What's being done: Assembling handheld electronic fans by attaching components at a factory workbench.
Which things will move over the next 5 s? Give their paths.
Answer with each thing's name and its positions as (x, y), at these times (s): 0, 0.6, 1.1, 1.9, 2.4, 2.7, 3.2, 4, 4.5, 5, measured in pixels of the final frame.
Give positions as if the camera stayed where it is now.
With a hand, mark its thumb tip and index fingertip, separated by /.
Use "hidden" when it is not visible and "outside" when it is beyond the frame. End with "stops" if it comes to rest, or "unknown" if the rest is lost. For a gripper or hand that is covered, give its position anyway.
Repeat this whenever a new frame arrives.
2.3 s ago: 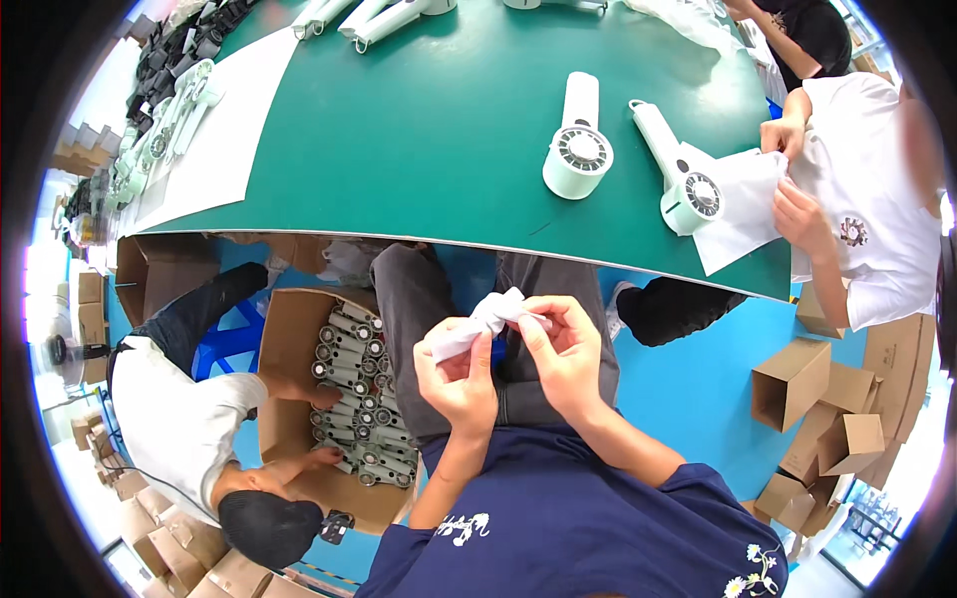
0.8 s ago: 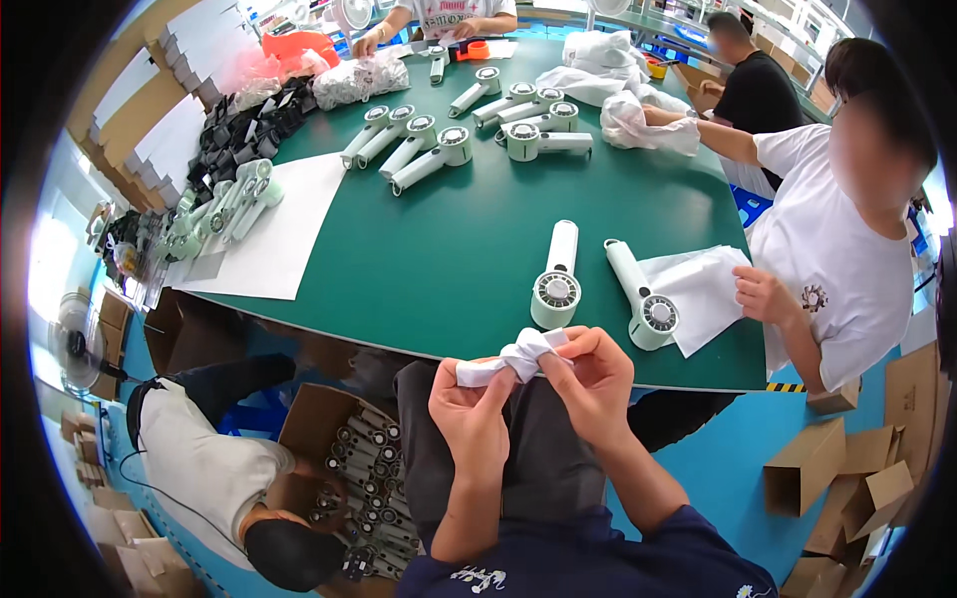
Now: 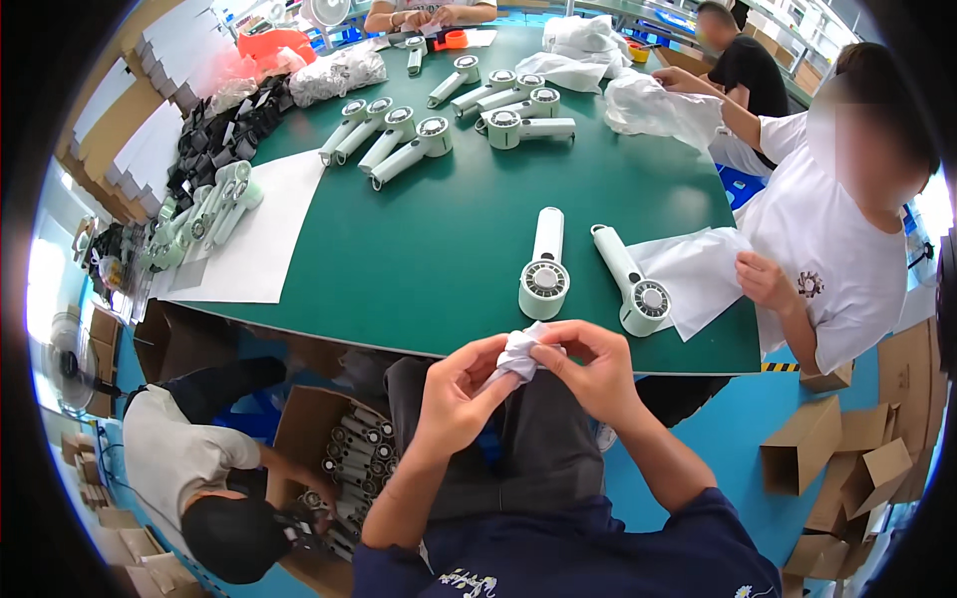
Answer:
crumpled white paper: (517, 354) (501, 355) (489, 352) (487, 335) (494, 344) (501, 346) (502, 338) (503, 325) (509, 331) (507, 338)
left hand: (514, 379)/(515, 338) (492, 366)/(492, 344) (487, 364)/(481, 341) (486, 349)/(480, 329) (492, 350)/(490, 328) (495, 355)/(494, 332) (499, 351)/(498, 325) (503, 331)/(498, 314) (509, 345)/(512, 319) (502, 344)/(519, 306)
right hand: (537, 356)/(538, 345) (540, 353)/(530, 339) (511, 346)/(516, 338) (511, 342)/(510, 326) (516, 344)/(517, 330) (523, 354)/(521, 342) (524, 327)/(527, 321) (516, 353)/(517, 320) (530, 338)/(521, 322) (523, 338)/(519, 318)

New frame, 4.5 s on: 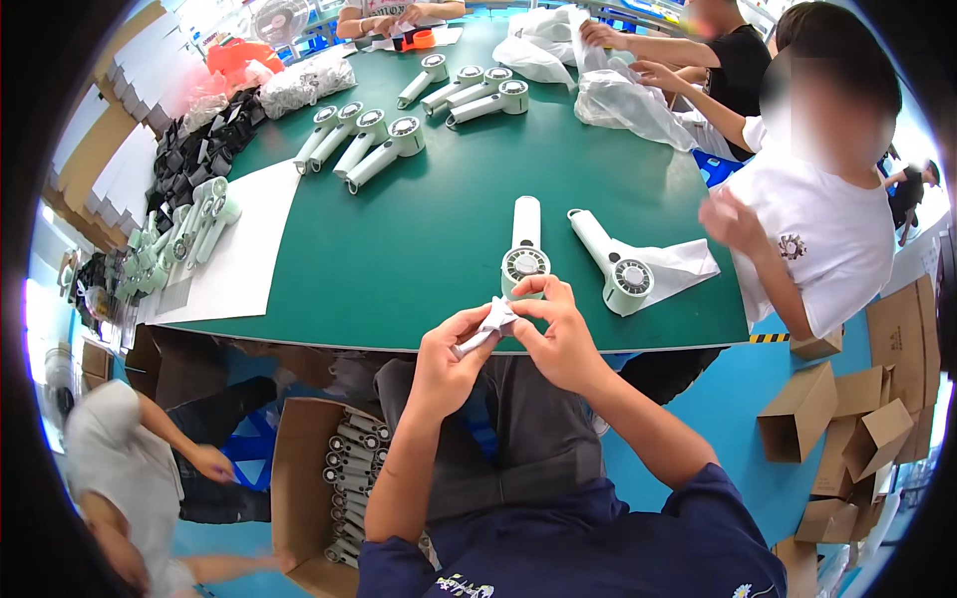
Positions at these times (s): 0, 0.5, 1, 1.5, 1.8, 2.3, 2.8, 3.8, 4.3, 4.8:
crumpled white paper: (495, 320) (494, 326) (423, 339) (406, 300) (377, 324) (437, 331) (529, 475) (376, 385) hidden hidden
left hand: (496, 334)/(496, 307) (489, 334)/(502, 294) (435, 336)/(435, 308) (384, 288)/(395, 272) (368, 280)/(381, 277) (364, 316)/(402, 297) (536, 497)/(518, 460) (388, 401)/(377, 395) (370, 447)/(371, 450) (464, 458)/(451, 470)
right hand: (516, 325)/(506, 310) (510, 326)/(503, 306) (451, 348)/(453, 333) (422, 298)/(422, 287) (389, 317)/(390, 295) (447, 347)/(445, 325) (544, 492)/(544, 481) (420, 384)/(413, 383) (441, 346)/(422, 311) (467, 348)/(426, 318)

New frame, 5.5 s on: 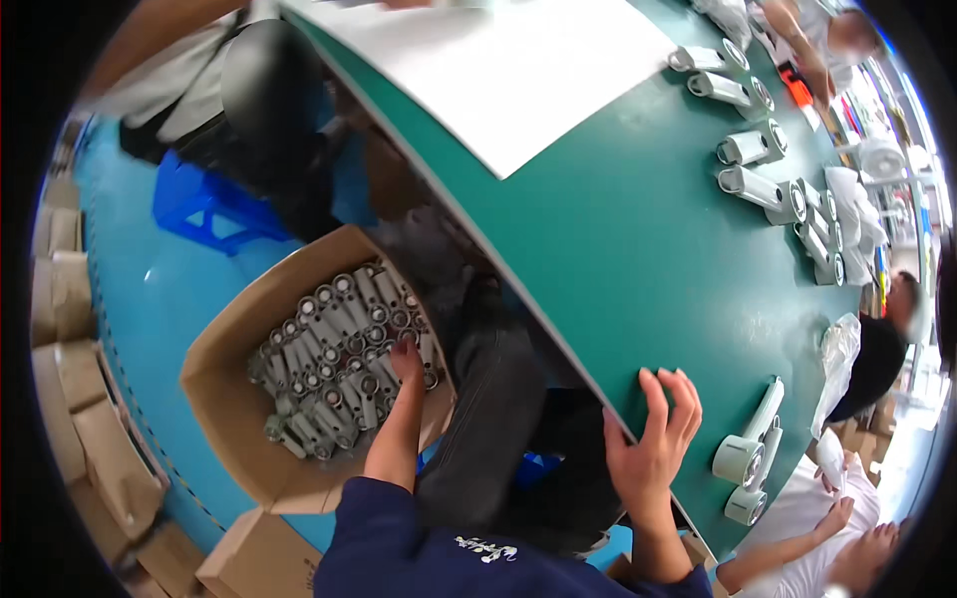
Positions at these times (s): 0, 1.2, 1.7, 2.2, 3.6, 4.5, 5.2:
long white label sheet: hidden hidden hidden hidden hidden (431, 229) (651, 450)
left hand: (416, 338)/(413, 339) (425, 247)/(410, 235) (405, 245)/(391, 235) (573, 149)/(569, 135) (736, 225)/(739, 221) (380, 244)/(381, 229) (662, 367)/(697, 335)
right hand: (621, 417)/(649, 377) (653, 427)/(668, 399) (653, 439)/(677, 415) (672, 447)/(690, 425) (585, 442)/(603, 413) (594, 397)/(631, 360) (617, 480)/(605, 451)

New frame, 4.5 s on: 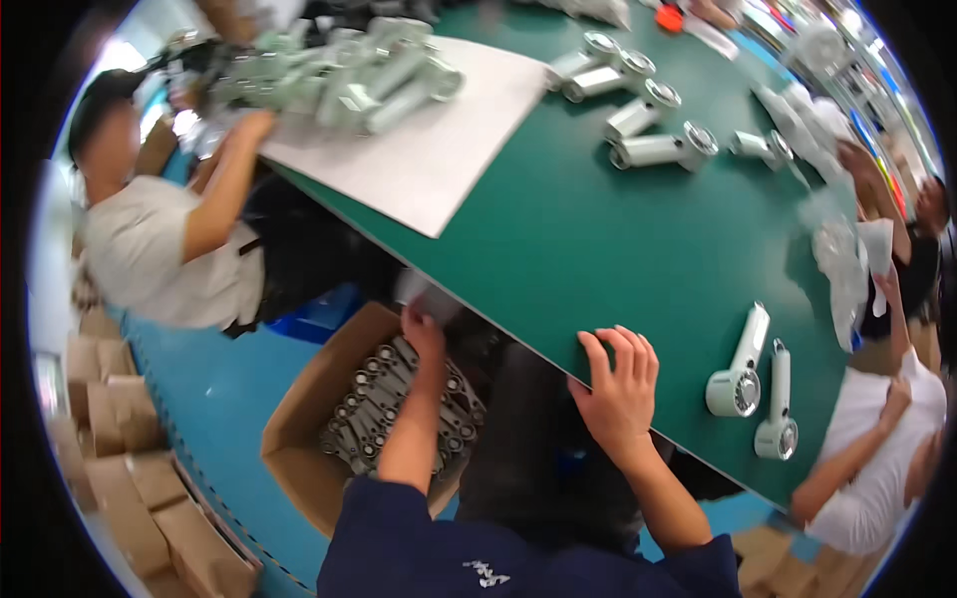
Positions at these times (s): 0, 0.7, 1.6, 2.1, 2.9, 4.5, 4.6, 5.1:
long white label sheet: (425, 295) (623, 406) (682, 352) (697, 354) stops
mint handheld fan: (740, 371) (740, 371) (761, 337) (720, 361) hidden hidden hidden hidden
left hand: (391, 318)/(388, 307) (607, 334)/(625, 297) (681, 338)/(693, 294) (443, 463)/(449, 459) (447, 462)/(422, 457) (432, 421)/(415, 430) (448, 422)/(429, 432) (428, 412)/(409, 410)
right hand: (560, 377)/(565, 337) (612, 444)/(600, 422) (730, 377)/(769, 338) (696, 393)/(733, 343) (522, 320)/(497, 263) (504, 327)/(475, 250) (516, 332)/(487, 256) (510, 333)/(486, 269)

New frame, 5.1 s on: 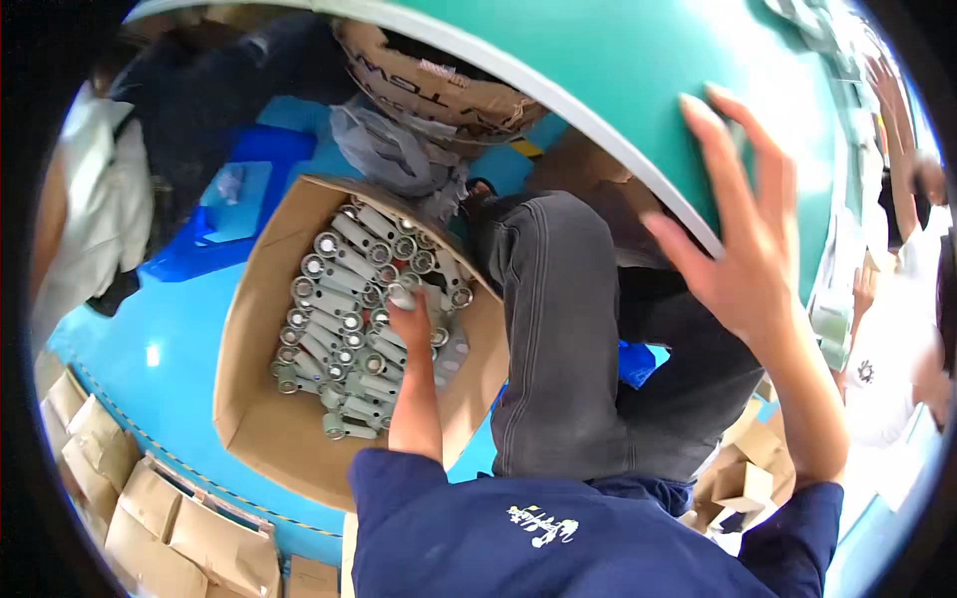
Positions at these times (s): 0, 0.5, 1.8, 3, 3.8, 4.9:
pair of mint handheld fans: (401, 295) (637, 515) (711, 449) (722, 425) (731, 404) (720, 388)
left hand: (418, 292)/(391, 293) (623, 510)/(629, 479) (681, 472)/(693, 456) (709, 456)/(741, 428) (717, 436)/(746, 411) (706, 421)/(728, 391)
right hand: (669, 214)/(690, 106) (615, 574)/(627, 573) (721, 463)/(757, 438) (757, 355)/(782, 322) (750, 361)/(769, 355) (743, 364)/(760, 356)

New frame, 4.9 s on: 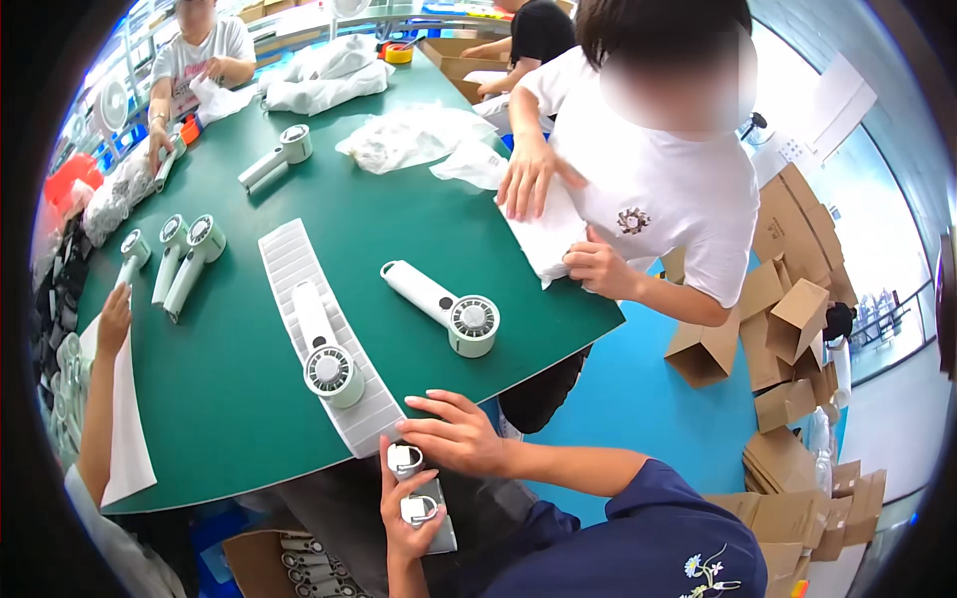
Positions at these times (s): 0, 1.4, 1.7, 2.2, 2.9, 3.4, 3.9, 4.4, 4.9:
pair of mint handheld fans: (414, 486) (419, 482) (423, 488) (480, 506) (479, 493) (481, 493) (486, 495) stops
small white sticker: hidden hidden (440, 437) (478, 494) (452, 483) (453, 482) (456, 484) (459, 485) hidden
left hand: (445, 510)/(434, 476) (448, 504)/(441, 469) (452, 513)/(446, 475) (509, 518)/(497, 494) (508, 501)/(492, 478) (509, 499)/(494, 476) (513, 501)/(496, 484) stops
right hand: (422, 447)/(411, 434) (428, 434)/(423, 431) (451, 440)/(452, 433) (485, 492)/(486, 482) (459, 484)/(461, 471) (461, 480)/(461, 469) (466, 480)/(464, 468) (472, 480)/(468, 472) (476, 460)/(472, 451)

